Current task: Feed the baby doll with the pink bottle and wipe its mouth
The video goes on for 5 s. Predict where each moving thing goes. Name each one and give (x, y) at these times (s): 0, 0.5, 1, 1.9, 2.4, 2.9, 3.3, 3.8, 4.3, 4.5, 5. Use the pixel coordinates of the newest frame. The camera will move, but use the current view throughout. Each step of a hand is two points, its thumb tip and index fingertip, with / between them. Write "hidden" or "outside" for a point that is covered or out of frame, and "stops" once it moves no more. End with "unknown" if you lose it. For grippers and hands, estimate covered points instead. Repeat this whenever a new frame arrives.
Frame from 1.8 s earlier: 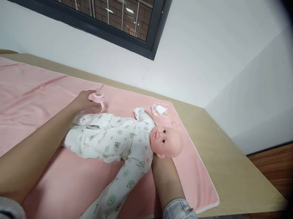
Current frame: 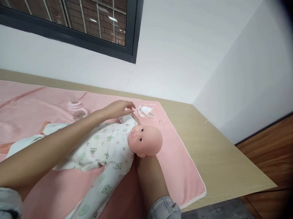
baby doll in white pajamas: (102, 146) (100, 146) (100, 148) (104, 149) (106, 152) (104, 147) stops
white wipe: (146, 110) (146, 110) (146, 110) (146, 110) (146, 110) (146, 110) (148, 119) (150, 116) (136, 122) (135, 121) (135, 116)
left hand: (135, 111)/(135, 110) (148, 126)/(149, 128) unknown

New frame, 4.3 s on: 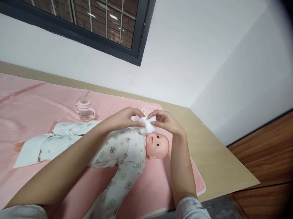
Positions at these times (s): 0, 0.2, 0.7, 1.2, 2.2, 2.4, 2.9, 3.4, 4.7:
white wipe: (146, 123) (147, 123) (149, 119) (149, 131) (150, 141) (149, 141) (148, 138) (150, 134) (154, 134)
left hand: (146, 126)/(146, 122) (147, 127)/(147, 125) (152, 120)/(150, 120) (151, 128)/(147, 129) (146, 139)/(142, 139) (144, 139)/(141, 136) (144, 137)/(143, 138) (147, 134)/(150, 135) (149, 134)/(153, 138)
right hand: (151, 122)/(148, 119) (152, 120)/(150, 114) (150, 117)/(150, 104) (157, 113)/(155, 108) (156, 123)/(156, 121) stops

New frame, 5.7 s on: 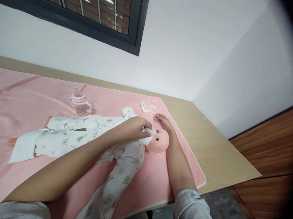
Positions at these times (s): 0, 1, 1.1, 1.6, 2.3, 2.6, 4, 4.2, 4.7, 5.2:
white wipe: (148, 136) (146, 136) (146, 136) (146, 131) (149, 127) (150, 127) (148, 126) (146, 119) (138, 112) (156, 114)
left hand: (147, 133)/(143, 136) (143, 134)/(141, 134) (143, 134)/(140, 134) (145, 130)/(145, 134) (146, 125)/(150, 129) (146, 125)/(151, 129) (146, 124)/(150, 127) (142, 118)/(147, 121) (135, 109)/(139, 111) (102, 88)/(100, 78)
right hand: (157, 116)/(157, 115) (157, 116)/(157, 115) (157, 116)/(157, 115) (157, 116)/(157, 115) (157, 116)/(157, 115) (157, 116)/(157, 115) (157, 116)/(157, 115) (157, 113)/(157, 112) (144, 117)/(137, 116) (159, 111)/(155, 109)

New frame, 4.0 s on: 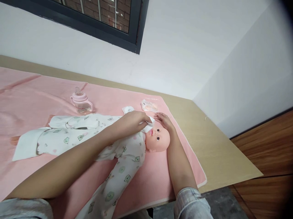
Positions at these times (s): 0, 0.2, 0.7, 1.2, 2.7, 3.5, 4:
pink baby bottle: (81, 102) (81, 102) (81, 102) (81, 102) (74, 102) (90, 94) (101, 94)
white wipe: (149, 125) (147, 117) (139, 110) (157, 113) (151, 105) stops
left hand: (146, 123)/(151, 126) (142, 117)/(148, 119) (135, 108)/(140, 110) (102, 87)/(100, 77) (87, 103)/(80, 102) (100, 98)/(92, 91) (108, 98)/(106, 89)
right hand: (157, 115)/(157, 114) (158, 112)/(157, 111) (144, 116)/(137, 115) (160, 110)/(155, 108) (162, 118)/(168, 112) (164, 118)/(169, 114) unknown

